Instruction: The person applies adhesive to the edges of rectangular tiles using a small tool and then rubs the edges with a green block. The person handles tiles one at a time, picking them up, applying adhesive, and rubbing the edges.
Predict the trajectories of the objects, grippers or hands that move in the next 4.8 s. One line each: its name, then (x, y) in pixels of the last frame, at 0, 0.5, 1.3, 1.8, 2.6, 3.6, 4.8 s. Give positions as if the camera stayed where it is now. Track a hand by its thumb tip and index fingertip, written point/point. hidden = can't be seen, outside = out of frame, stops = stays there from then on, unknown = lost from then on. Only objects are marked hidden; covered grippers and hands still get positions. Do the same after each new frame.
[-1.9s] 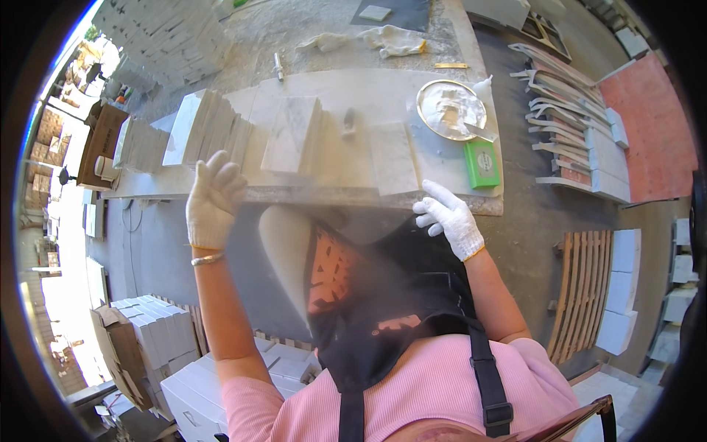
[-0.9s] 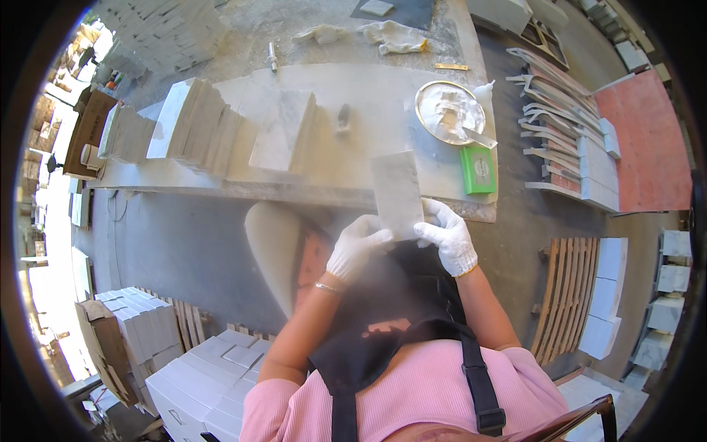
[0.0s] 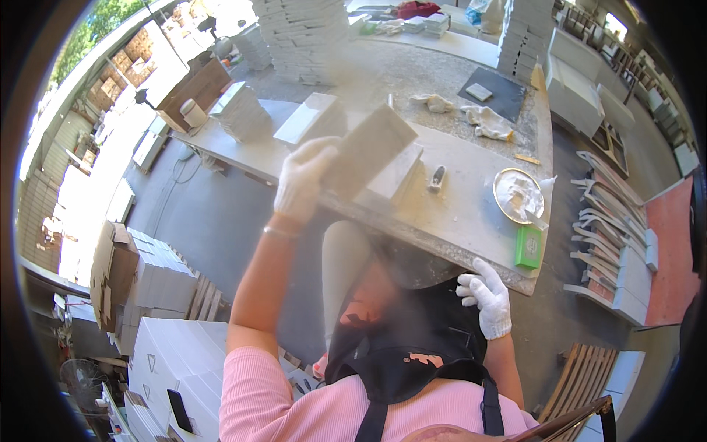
single white marble tile: (368, 151) (310, 108) (326, 98) (307, 110) (307, 110) (307, 110) hidden
tall stack of white marble tiles: (310, 124) (310, 124) (310, 124) (310, 124) (310, 124) (310, 124) (324, 140)
left hand: (332, 152)/(340, 146) (289, 104)/(287, 110) (342, 119)/(318, 88) (309, 145)/(287, 114) (318, 201)/(316, 202) (402, 219)/(388, 210) (336, 201)/(312, 205)
right hand: (474, 282)/(476, 263) (478, 292)/(478, 276) (485, 316)/(489, 301) (489, 309)/(491, 292) (474, 268)/(471, 256) (397, 161)/(404, 166) (372, 167)/(368, 156)

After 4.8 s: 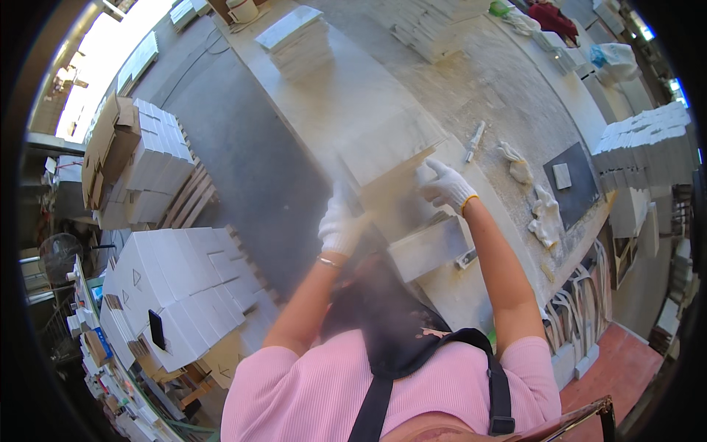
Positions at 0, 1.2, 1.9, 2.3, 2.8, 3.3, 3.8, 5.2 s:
tall stack of white marble tiles: (389, 172) (336, 91) (322, 67) stops
short stack of white marble tiles: (430, 249) (430, 249) (430, 249) (427, 247) (421, 249) (410, 247) (426, 199) (432, 205)
left hand: (367, 211)/(341, 199) (333, 141)/(311, 135) (319, 121)/(289, 106) (365, 249)/(365, 245) (394, 276)/(389, 254) (374, 259)/(376, 243) (392, 227)/(387, 179) (409, 216)/(396, 175)
right hand: (420, 191)/(422, 167) (366, 115)/(364, 108) (374, 110)/(376, 103) (441, 224)/(448, 209) (424, 243)/(423, 225) (413, 253)/(422, 226) (438, 228)/(446, 173) (453, 244)/(468, 195)

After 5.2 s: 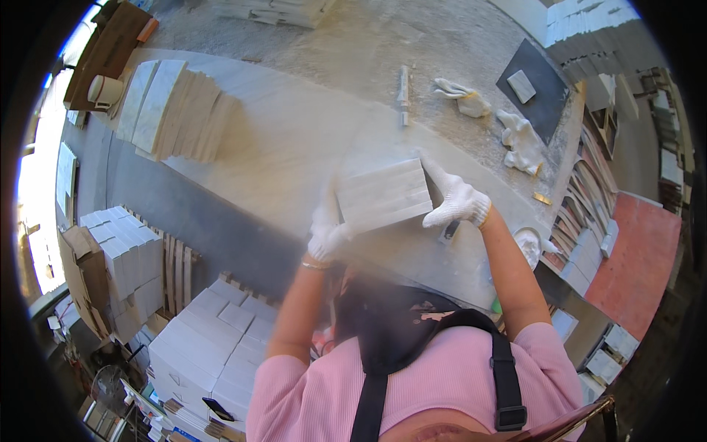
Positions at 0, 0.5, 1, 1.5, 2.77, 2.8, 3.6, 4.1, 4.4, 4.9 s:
short stack of white marble tiles: (383, 197) (382, 191) (538, 297) (597, 335) hidden hidden hidden hidden hidden hidden
left hand: (365, 218)/(334, 173) (359, 229)/(326, 166) (485, 330)/(457, 233) (577, 342)/(571, 287) unknown
right hand: (426, 222)/(421, 156) (414, 216)/(405, 153) (537, 292)/(527, 231) (592, 324)/(585, 286) (683, 189)/(674, 175) (689, 180)/(680, 162) unknown

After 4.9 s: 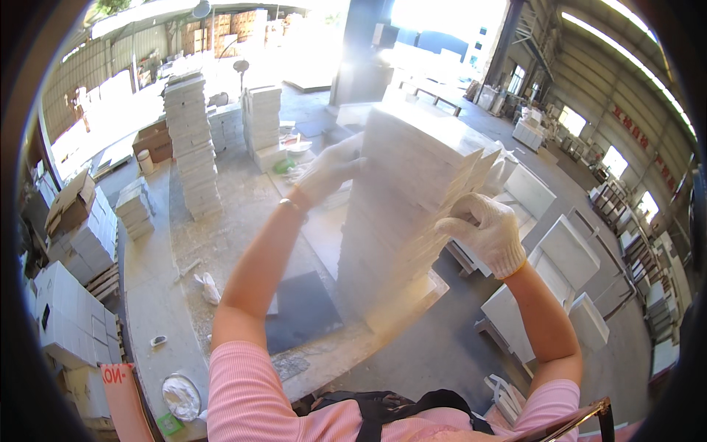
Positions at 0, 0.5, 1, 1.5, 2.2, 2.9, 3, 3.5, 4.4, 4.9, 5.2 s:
left hand: (379, 163)/(376, 138) (372, 158)/(374, 145) (368, 154)/(371, 148) (385, 187)/(347, 135) (395, 197)/(345, 134) (336, 159)/(304, 131) (337, 158)/(304, 126) (454, 325)/(449, 279) outside outside outside
right hand: (442, 222)/(457, 219) (433, 213)/(443, 207) (429, 209)/(435, 200) (428, 219)/(443, 210) (418, 223)/(437, 222) (454, 288)/(460, 282) (456, 320)/(460, 313) (449, 414)/(452, 415) outside outside outside

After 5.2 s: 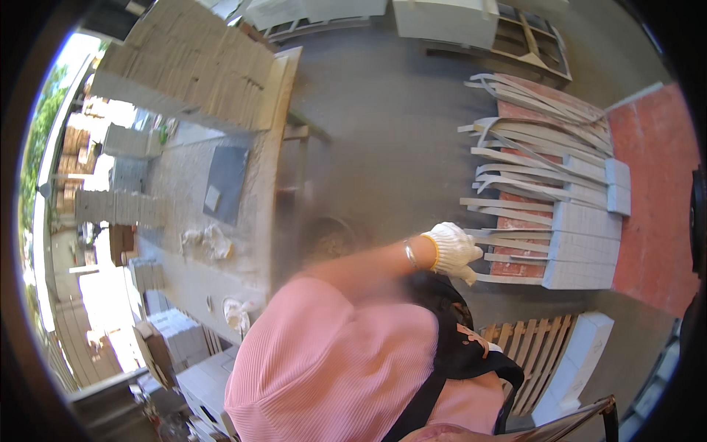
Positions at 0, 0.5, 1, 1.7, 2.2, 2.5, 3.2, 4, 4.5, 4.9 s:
left hand: (468, 278)/(468, 259) (467, 269)/(476, 253) (500, 310)/(505, 293) (529, 250)/(549, 233) (547, 247)/(564, 246) (546, 245)/(558, 248) stops
right hand: (485, 345)/(483, 347) (418, 357)/(411, 359) (405, 357)/(400, 356) (525, 338)/(535, 338) (543, 276)/(559, 275) stops

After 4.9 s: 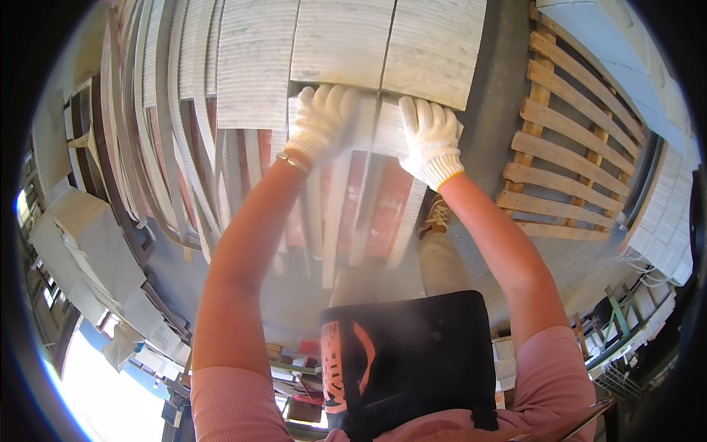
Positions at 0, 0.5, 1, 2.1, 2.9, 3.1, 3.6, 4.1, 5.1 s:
bundle of white marble tiles: (333, 122) (326, 191) (264, 386) (537, 392) (460, 432) outside outside (383, 440) outside
bundle of white marble tiles: (415, 131) (449, 186) (484, 389) outside outside outside outside outside outside
left hand: (338, 129)/(350, 93) (336, 219)/(318, 161) (279, 406)/(247, 349) (534, 406)/(541, 379) (462, 437)/(458, 429) outside/(430, 441) outside/(383, 441) outside/(377, 437) outside
right hand: (414, 142)/(405, 104) (450, 217)/(468, 165) (481, 391)/(497, 370) outside outside/(370, 441) outside outside outside outside

